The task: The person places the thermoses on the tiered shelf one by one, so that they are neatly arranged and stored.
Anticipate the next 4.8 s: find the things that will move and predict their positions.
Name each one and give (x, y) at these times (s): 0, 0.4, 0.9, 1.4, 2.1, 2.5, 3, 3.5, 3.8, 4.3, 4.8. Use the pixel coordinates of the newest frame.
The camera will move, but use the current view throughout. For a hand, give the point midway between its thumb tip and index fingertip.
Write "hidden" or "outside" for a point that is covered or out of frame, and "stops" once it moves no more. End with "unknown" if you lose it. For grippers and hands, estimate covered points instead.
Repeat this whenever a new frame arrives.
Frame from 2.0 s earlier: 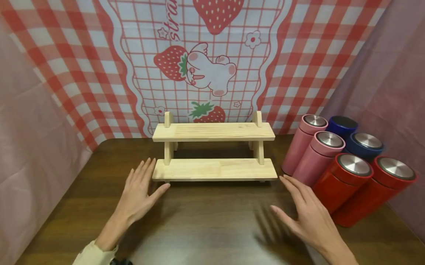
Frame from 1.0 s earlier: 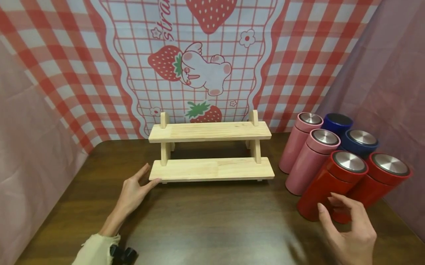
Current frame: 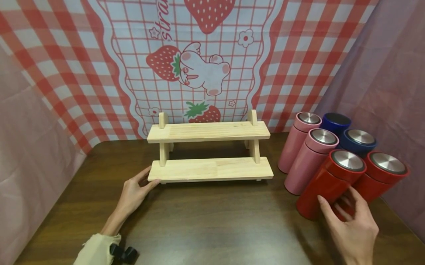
red thermos with steel lid: (330, 185) (330, 184) (329, 182) (330, 183) (323, 182) (313, 176) (293, 168) (277, 160) (268, 156) (258, 150) (246, 144)
right hand: (335, 191) (332, 187) (331, 187) (330, 188) (325, 187) (315, 182) (298, 175) (280, 168) (272, 163) (262, 155) (250, 149)

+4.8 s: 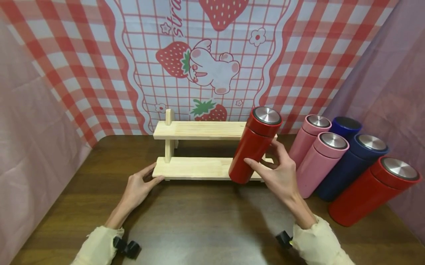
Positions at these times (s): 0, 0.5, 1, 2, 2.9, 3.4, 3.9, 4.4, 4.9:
red thermos with steel lid: (254, 145) (249, 139) (241, 133) (223, 119) (207, 109) (202, 103) (197, 99) (190, 97) (186, 96)
right hand: (258, 150) (253, 144) (246, 138) (227, 123) (212, 112) (207, 105) (201, 100) (195, 98) (192, 96)

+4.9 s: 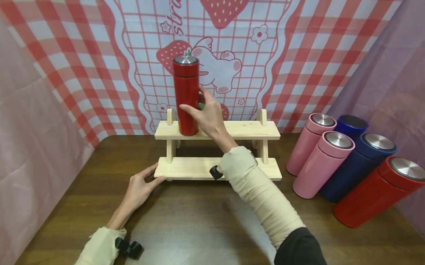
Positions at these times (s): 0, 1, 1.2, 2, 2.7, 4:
right hand: (193, 95) (194, 99) (201, 105) (230, 133) (254, 150) (307, 176)

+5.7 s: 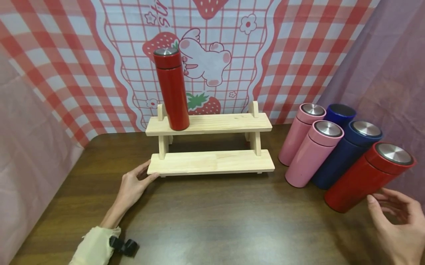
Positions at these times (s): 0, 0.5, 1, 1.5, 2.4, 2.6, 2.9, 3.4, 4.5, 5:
red thermos with steel lid: (368, 177) (368, 177) (367, 177) (367, 177) (369, 183) (368, 184) (362, 182) (342, 174) (307, 155) (296, 147)
right hand: (379, 192) (372, 187) (366, 183) (366, 182) (369, 189) (369, 189) (360, 190) (340, 183) (308, 163) (297, 155)

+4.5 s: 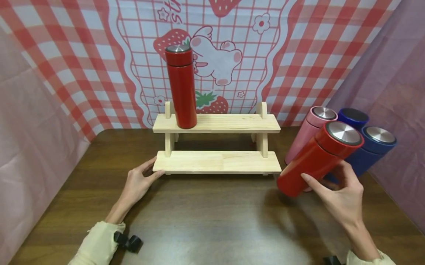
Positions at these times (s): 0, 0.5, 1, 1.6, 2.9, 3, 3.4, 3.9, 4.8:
red thermos with steel lid: (319, 159) (308, 150) (295, 141) (277, 131) (257, 113) (255, 111) (247, 102) (243, 93) (230, 88)
right hand: (318, 168) (306, 159) (294, 149) (277, 137) (259, 118) (257, 116) (250, 108) (246, 99) (234, 91)

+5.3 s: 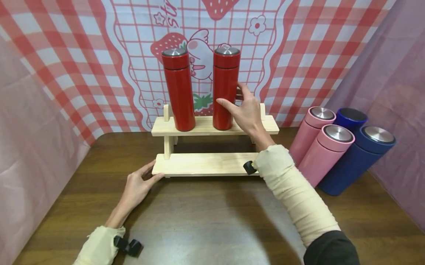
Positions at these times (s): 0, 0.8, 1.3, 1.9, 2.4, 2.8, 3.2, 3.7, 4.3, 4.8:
right hand: (228, 92) (241, 104) (260, 129) (284, 150) (303, 164) (318, 172) (328, 175) (329, 173) (323, 168) (321, 167)

